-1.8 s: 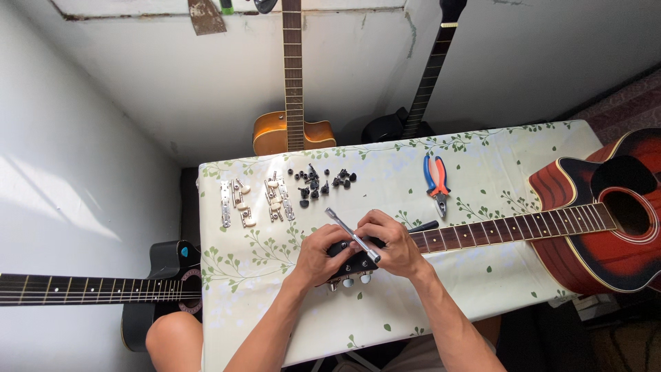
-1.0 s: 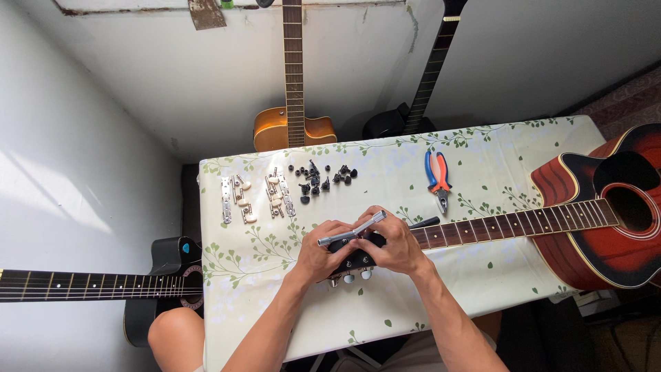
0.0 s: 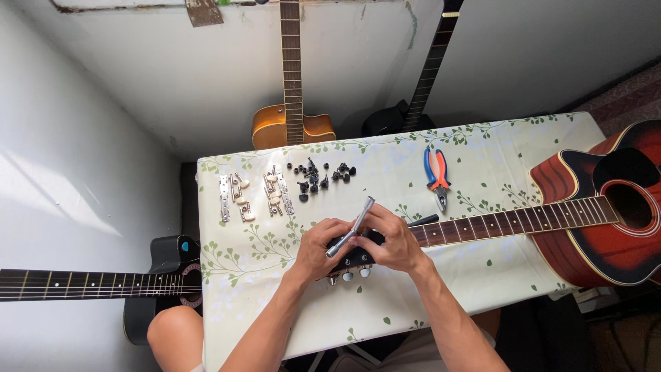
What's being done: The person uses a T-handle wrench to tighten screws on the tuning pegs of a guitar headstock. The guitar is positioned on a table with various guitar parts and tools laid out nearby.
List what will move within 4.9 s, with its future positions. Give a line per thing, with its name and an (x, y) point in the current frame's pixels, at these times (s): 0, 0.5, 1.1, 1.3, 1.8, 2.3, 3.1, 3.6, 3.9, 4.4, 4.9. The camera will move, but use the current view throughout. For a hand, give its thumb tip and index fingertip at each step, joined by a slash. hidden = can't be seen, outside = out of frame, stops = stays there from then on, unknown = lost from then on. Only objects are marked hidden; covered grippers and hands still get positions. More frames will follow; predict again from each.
silver Y-shaped socket wrench: (353, 230) (353, 230) (355, 230) (357, 232) (376, 205) (371, 214) (366, 220) (359, 225) (359, 227) (360, 231) (361, 235)
right hand: (350, 238)/(356, 237) (353, 236)/(356, 236) (353, 235)/(359, 236) (352, 234)/(359, 235) (379, 212)/(374, 218) (374, 219)/(379, 214) (371, 219)/(373, 217) (365, 216)/(365, 218) (363, 218)/(363, 219) (362, 222)/(362, 224) (362, 224)/(361, 225)

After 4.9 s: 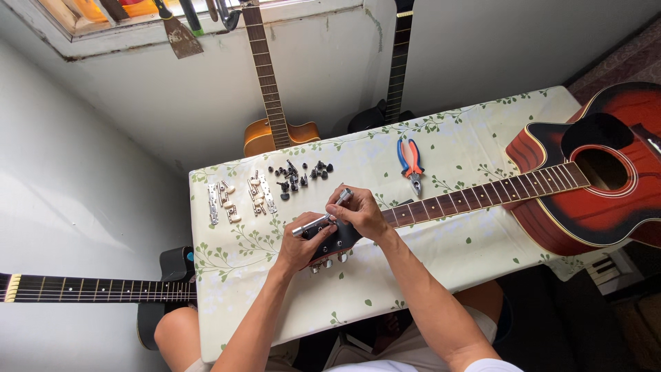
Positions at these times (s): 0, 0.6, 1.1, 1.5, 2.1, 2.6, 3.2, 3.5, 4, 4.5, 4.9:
right hand: (327, 207)/(327, 208) (328, 228)/(325, 215) (325, 224)/(324, 221) (324, 226)/(324, 222) (326, 224)/(327, 221) (320, 225)/(321, 217) (323, 223)/(326, 220) stops

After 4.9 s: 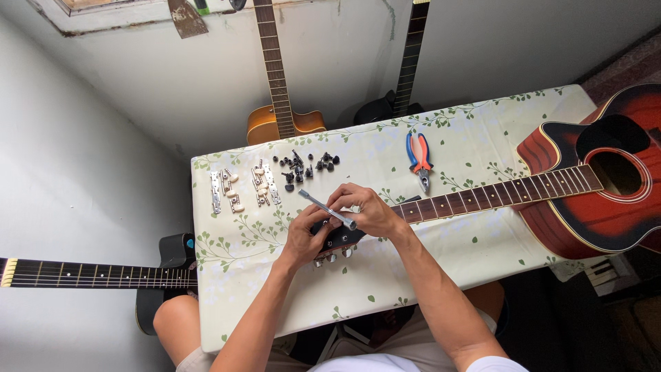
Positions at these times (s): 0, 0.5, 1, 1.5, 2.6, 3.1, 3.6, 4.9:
right hand: (333, 216)/(329, 216) (330, 220)/(332, 215) (330, 220)/(332, 215) (331, 218)/(326, 203) (357, 218)/(351, 196) (359, 225)/(350, 208) (340, 238)/(339, 215) (342, 210)/(319, 214)

